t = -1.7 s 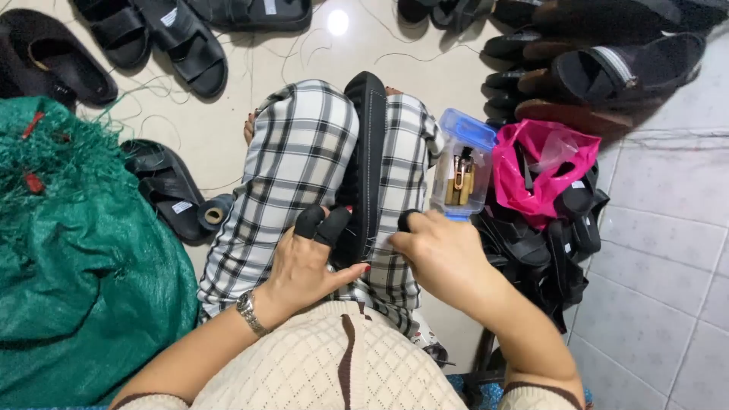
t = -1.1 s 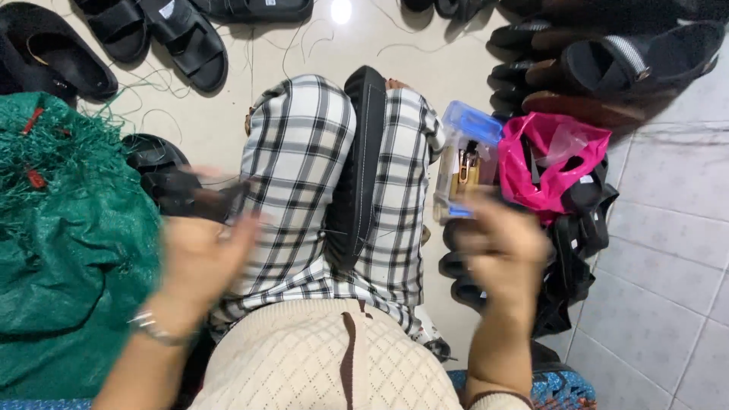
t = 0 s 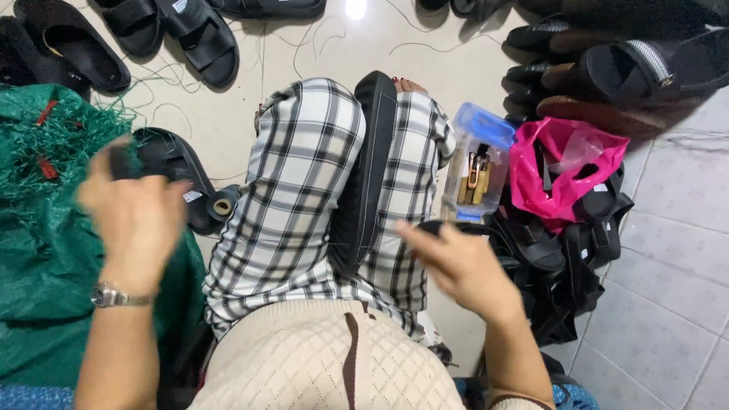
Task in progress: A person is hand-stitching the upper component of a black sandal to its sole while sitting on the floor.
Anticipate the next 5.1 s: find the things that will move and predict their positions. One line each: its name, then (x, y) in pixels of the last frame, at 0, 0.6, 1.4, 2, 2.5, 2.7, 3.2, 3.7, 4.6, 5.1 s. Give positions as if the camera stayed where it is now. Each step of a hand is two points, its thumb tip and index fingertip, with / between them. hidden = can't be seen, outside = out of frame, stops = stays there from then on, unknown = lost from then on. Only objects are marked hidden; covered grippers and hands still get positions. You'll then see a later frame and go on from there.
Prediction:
stitching awl: (424, 239) (408, 245) (381, 250) (380, 257) (411, 274) (424, 279) (422, 276) (420, 273) (401, 249) (403, 247)
thin stitching thread: (325, 243) (337, 248) (343, 254) (354, 250) (364, 262) (366, 269) (366, 244) (364, 257) (333, 249) (339, 250)
left hand: (182, 192)/(166, 162) (352, 273)/(357, 191) (336, 264)/(319, 259) (350, 274)/(328, 271) (364, 291)/(342, 218) (363, 282)/(352, 220) (290, 255)/(281, 265) (315, 299)/(305, 297) (220, 186)/(189, 163) (342, 279)/(352, 193)
right hand: (419, 251)/(398, 223) (408, 260)/(375, 237) (390, 259)/(384, 246) (385, 275)/(364, 249) (382, 279)/(379, 273) (396, 298)/(400, 300) (457, 234)/(457, 218) (400, 267)/(393, 268) (400, 265)/(379, 239) (403, 263)/(373, 240)

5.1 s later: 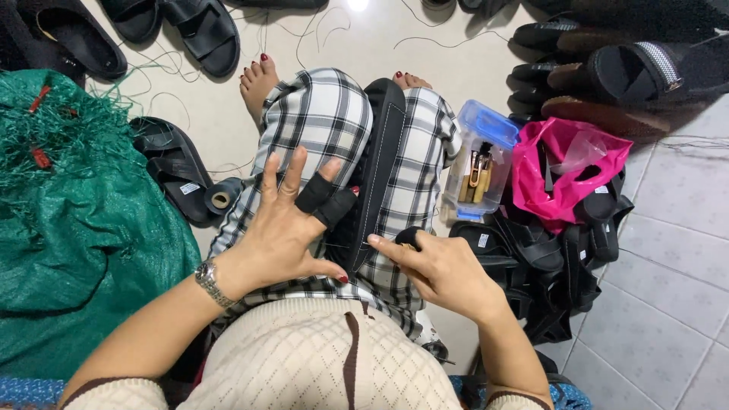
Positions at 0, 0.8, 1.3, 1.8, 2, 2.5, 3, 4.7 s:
stitching awl: (404, 246) (383, 241) (374, 243) (408, 262) (421, 269) (380, 268) (408, 257) (392, 233)
thin stitching thread: (339, 247) (342, 240) (348, 237) (340, 244) (366, 247) (355, 241) (365, 241) hidden
left hand: (341, 276)/(354, 189) (352, 271)/(357, 197) (337, 249)/(337, 232) (349, 271)/(331, 218) (357, 280)/(327, 213) (336, 254)/(342, 236) (325, 264)/(294, 261) unknown
right hand: (404, 262)/(374, 238) (383, 251)/(364, 237) (383, 250)/(383, 246) (442, 294)/(412, 255) (392, 265)/(388, 258) (391, 246)/(389, 243) (394, 255)/(392, 223) (395, 243)/(366, 223)

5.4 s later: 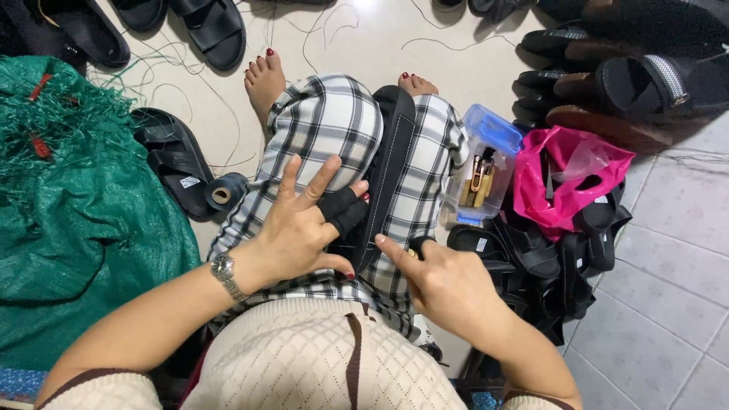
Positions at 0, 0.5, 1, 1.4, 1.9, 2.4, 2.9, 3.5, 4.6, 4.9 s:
stitching awl: (408, 252) (386, 247) (381, 245) (381, 245) (390, 256) (423, 270) (388, 268) (431, 280) (419, 252) (419, 250)
thin stitching thread: (346, 246) (351, 246) (356, 237) (355, 237) (359, 243) (374, 257) (364, 247) (377, 257) (356, 249) (352, 247)
left hand: (348, 270)/(363, 205) (357, 274)/(366, 205) (347, 256)/(349, 236) (339, 248)/(344, 243) (365, 273)/(341, 262) (369, 287)/(354, 211) (334, 253)/(331, 250) (336, 292)/(300, 303) (347, 279)/(362, 184) (351, 278)/(374, 190)
right hand: (417, 274)/(382, 235) (390, 256)/(377, 243) (392, 252)/(391, 242) (389, 254)/(387, 245) (399, 272)/(377, 245) (396, 279)/(395, 279) (414, 250)/(409, 241) (407, 274)/(406, 274) (414, 269)/(391, 240) (415, 265)/(390, 240)

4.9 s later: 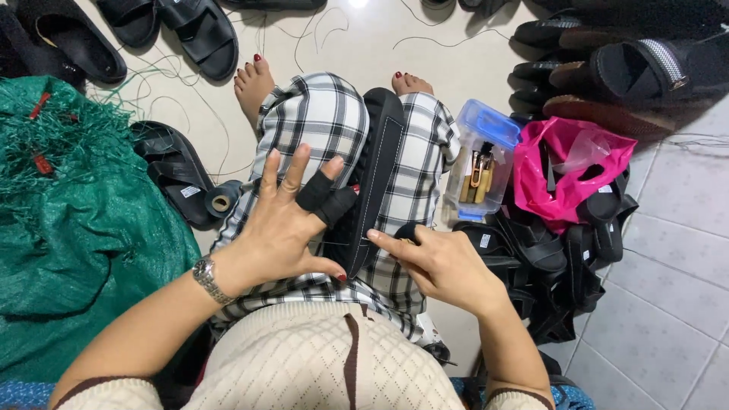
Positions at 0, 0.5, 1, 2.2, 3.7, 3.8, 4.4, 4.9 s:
stitching awl: (403, 241) (393, 245) (378, 236) (434, 270) (444, 218) (482, 191) (401, 238) (397, 241)
thin stitching thread: (338, 243) (340, 249) (337, 249) (366, 249) (365, 248) (357, 236) (338, 241) (341, 242)
left hand: (341, 275)/(355, 186) (346, 274)/(356, 196) (325, 272)/(328, 260) (359, 273)/(346, 208) (303, 297)/(279, 310) (243, 255)/(237, 273) (341, 271)/(353, 181) (351, 270)/(359, 192)
right hand: (401, 257)/(373, 233) (404, 269)/(372, 236) (387, 246)/(384, 233) (411, 285)/(405, 286) (421, 211)/(423, 202) (455, 204)/(459, 175) (400, 253)/(376, 227) (403, 264)/(375, 229)

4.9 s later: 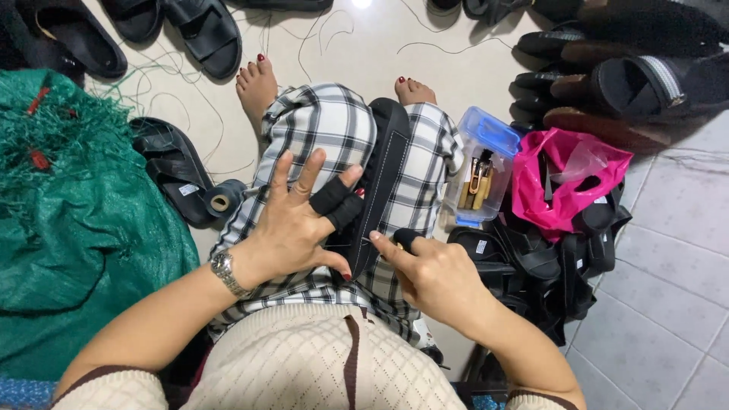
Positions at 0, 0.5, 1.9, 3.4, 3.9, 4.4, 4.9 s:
black sandal with white stitching: (376, 187) (371, 183) (371, 188) (372, 184) (362, 194) (361, 208) (362, 209)
stitching awl: (399, 245) (381, 235) (389, 262) (391, 224) (366, 242) (400, 257) (394, 254)
thin stitching thread: (343, 245) (345, 247) (371, 234) (336, 241) (336, 246) (336, 252) (334, 256)
left hand: (352, 272)/(363, 195) (334, 258)/(324, 243) (346, 257)/(337, 226) (332, 284)/(301, 281) (340, 284)/(325, 261) (246, 215)/(214, 155) (334, 286)/(353, 193)
right hand: (404, 267)/(377, 233) (388, 243)/(391, 234) (408, 248)/(393, 231) (362, 217)/(400, 166) (345, 236)/(379, 172) (400, 269)/(384, 240) (394, 270)/(367, 245)

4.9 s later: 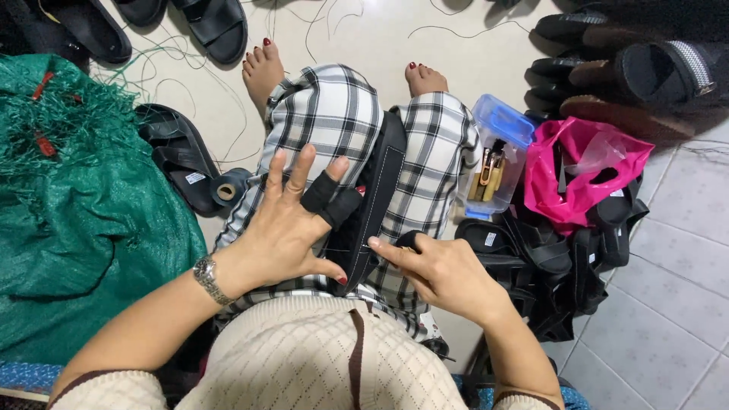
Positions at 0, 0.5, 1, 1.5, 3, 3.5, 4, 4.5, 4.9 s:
stitching awl: (402, 249) (390, 254) (376, 249) (374, 246) (403, 262) (427, 233) (413, 246) (407, 243) (396, 245)
thin stitching thread: (339, 251) (344, 255) (341, 255) (349, 240) (370, 246) (362, 240) (342, 239) (342, 240) (345, 245)
left hand: (339, 280)/(361, 187) (345, 280)/(362, 202) (328, 265)/(315, 258) (353, 271)/(338, 251) (320, 259)/(308, 251) (340, 274)/(304, 279) (224, 193)/(194, 181) (345, 273)/(363, 182) (349, 274)/(367, 192)
right hand: (402, 267)/(374, 240) (401, 278)/(373, 246) (389, 257)/(383, 244) (384, 254)/(372, 240) (396, 256)/(391, 233) (399, 226)/(400, 233) (417, 255)/(399, 228) (407, 258)/(379, 231) (407, 270)/(378, 235)

